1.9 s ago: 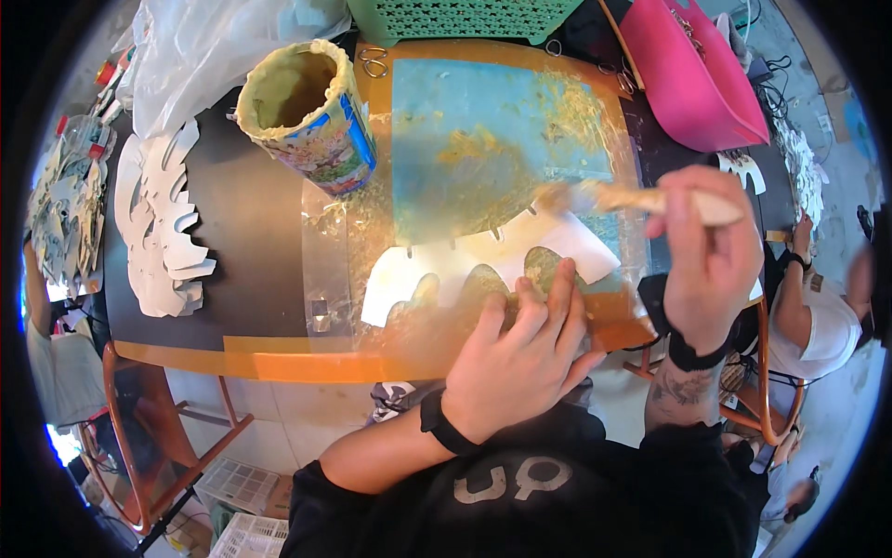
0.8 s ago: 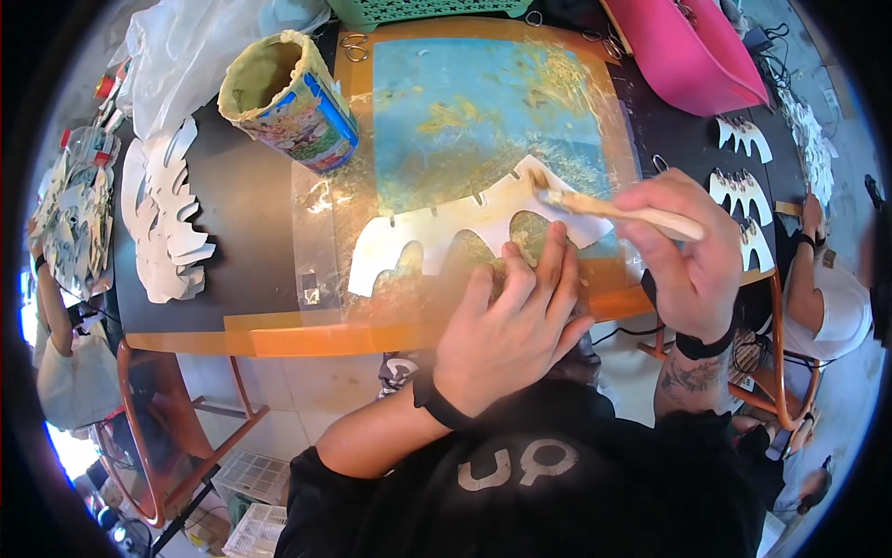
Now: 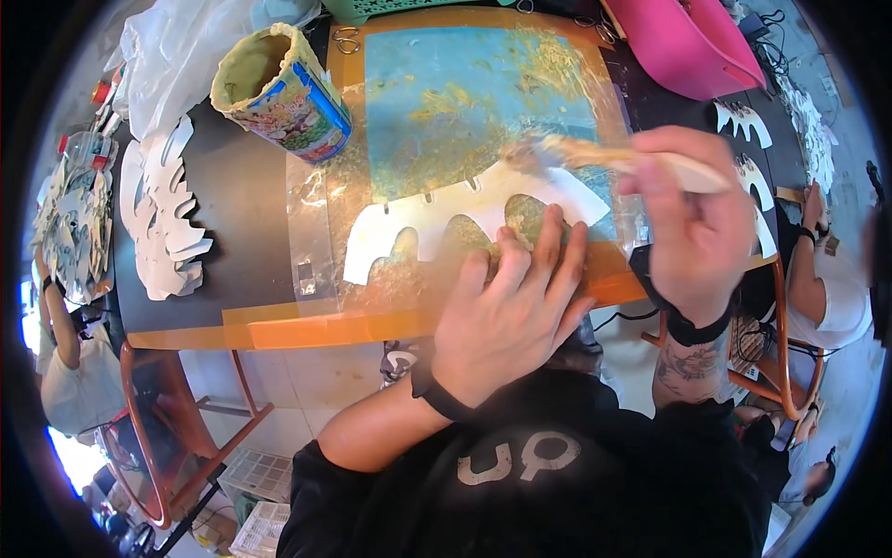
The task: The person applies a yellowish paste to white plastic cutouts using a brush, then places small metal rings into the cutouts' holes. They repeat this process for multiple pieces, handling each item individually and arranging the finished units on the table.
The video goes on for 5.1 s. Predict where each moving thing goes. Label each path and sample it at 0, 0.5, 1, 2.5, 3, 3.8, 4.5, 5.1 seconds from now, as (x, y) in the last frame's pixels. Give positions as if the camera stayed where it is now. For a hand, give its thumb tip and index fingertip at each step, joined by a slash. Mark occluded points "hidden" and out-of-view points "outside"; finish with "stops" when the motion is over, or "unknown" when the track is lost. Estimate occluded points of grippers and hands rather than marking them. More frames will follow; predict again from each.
wooden-handled glue brush: (616, 159) (627, 128) (602, 164) (185, 30) outside (386, 218) (370, 229) (527, 156)
left hand: (574, 296)/(573, 227) (577, 296)/(572, 225) (580, 298)/(570, 226) (351, 287)/(331, 261) (354, 284)/(337, 267) (475, 353)/(450, 278) (471, 344)/(449, 277) (461, 348)/(441, 281)
right hand: (637, 154)/(639, 141) (651, 127)/(652, 120) (656, 154)/(647, 148) outside unknown

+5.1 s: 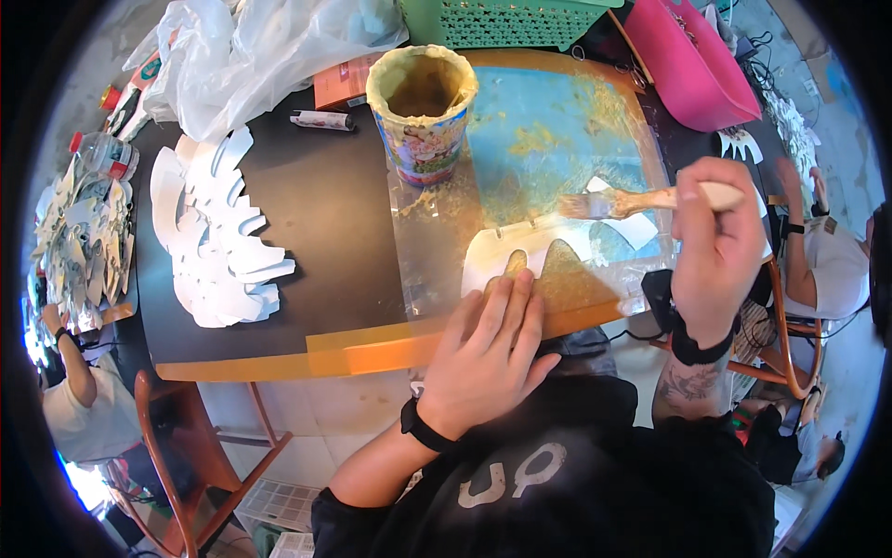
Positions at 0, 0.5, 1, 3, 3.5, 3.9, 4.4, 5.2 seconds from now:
wooden-handled glue brush: (649, 201) (608, 228) (629, 201) (466, 45) stops
left hand: (549, 353)/(534, 295) (547, 350)/(532, 296) (545, 346)/(529, 297) (457, 390)/(463, 386) (483, 377)/(480, 378) (489, 378)/(486, 371) (494, 392)/(495, 377) (503, 389)/(507, 376)
right hand: (660, 195)/(666, 183) (637, 221)/(647, 203) (666, 188)/(667, 182) (669, 72)/(672, 71) (665, 59)/(667, 60) (684, 43)/(684, 45) (690, 25)/(686, 26) (632, 149)/(619, 136)

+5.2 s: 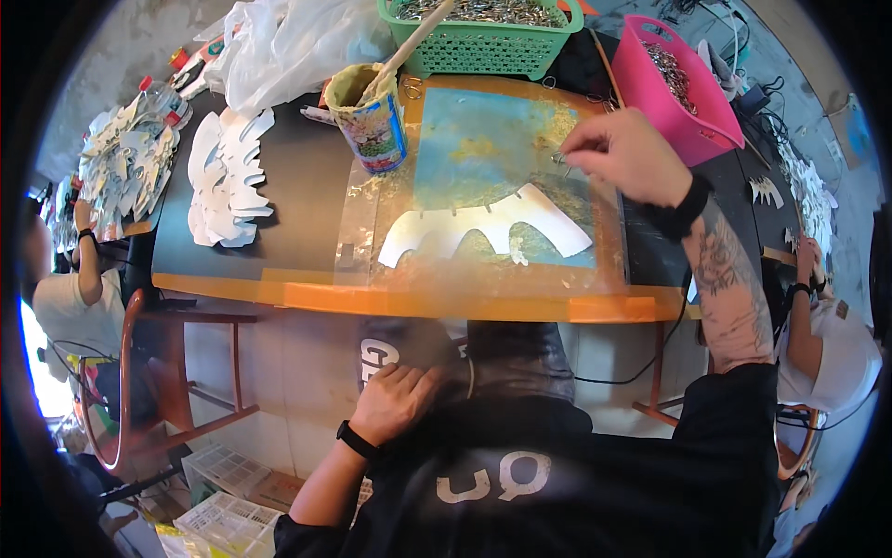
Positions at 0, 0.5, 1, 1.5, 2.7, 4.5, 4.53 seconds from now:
oval metal ring: (562, 160) (498, 210) stops
left hand: (433, 386)/(436, 371) (418, 371)/(423, 358) (361, 343)/(363, 328) (349, 327)/(351, 315) (370, 324)/(373, 314) (379, 306)/(387, 296) (378, 307)/(386, 296)
right hand: (575, 162)/(567, 151) (572, 211)/(549, 196) (572, 232)/(529, 206) (563, 237)/(537, 211) (522, 190)/(510, 184) (514, 3)/(520, 3) (514, 0)/outside

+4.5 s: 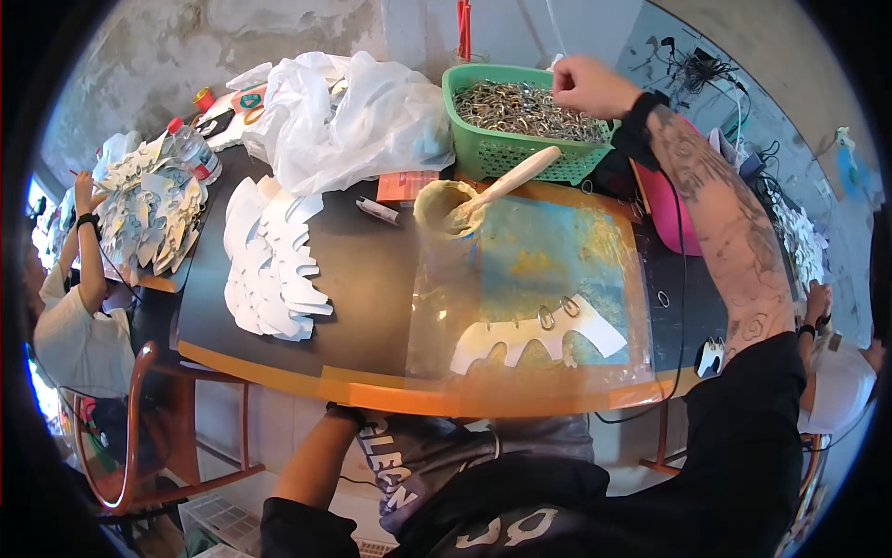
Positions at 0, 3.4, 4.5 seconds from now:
oval metal ring: hidden (564, 98) (501, 316)
left hand: (409, 388)/(415, 378) (398, 401)/(403, 387) (383, 403)/(383, 381)
right hand: (557, 101)/(559, 100) (573, 98)/(574, 98) (544, 343)/(511, 332)

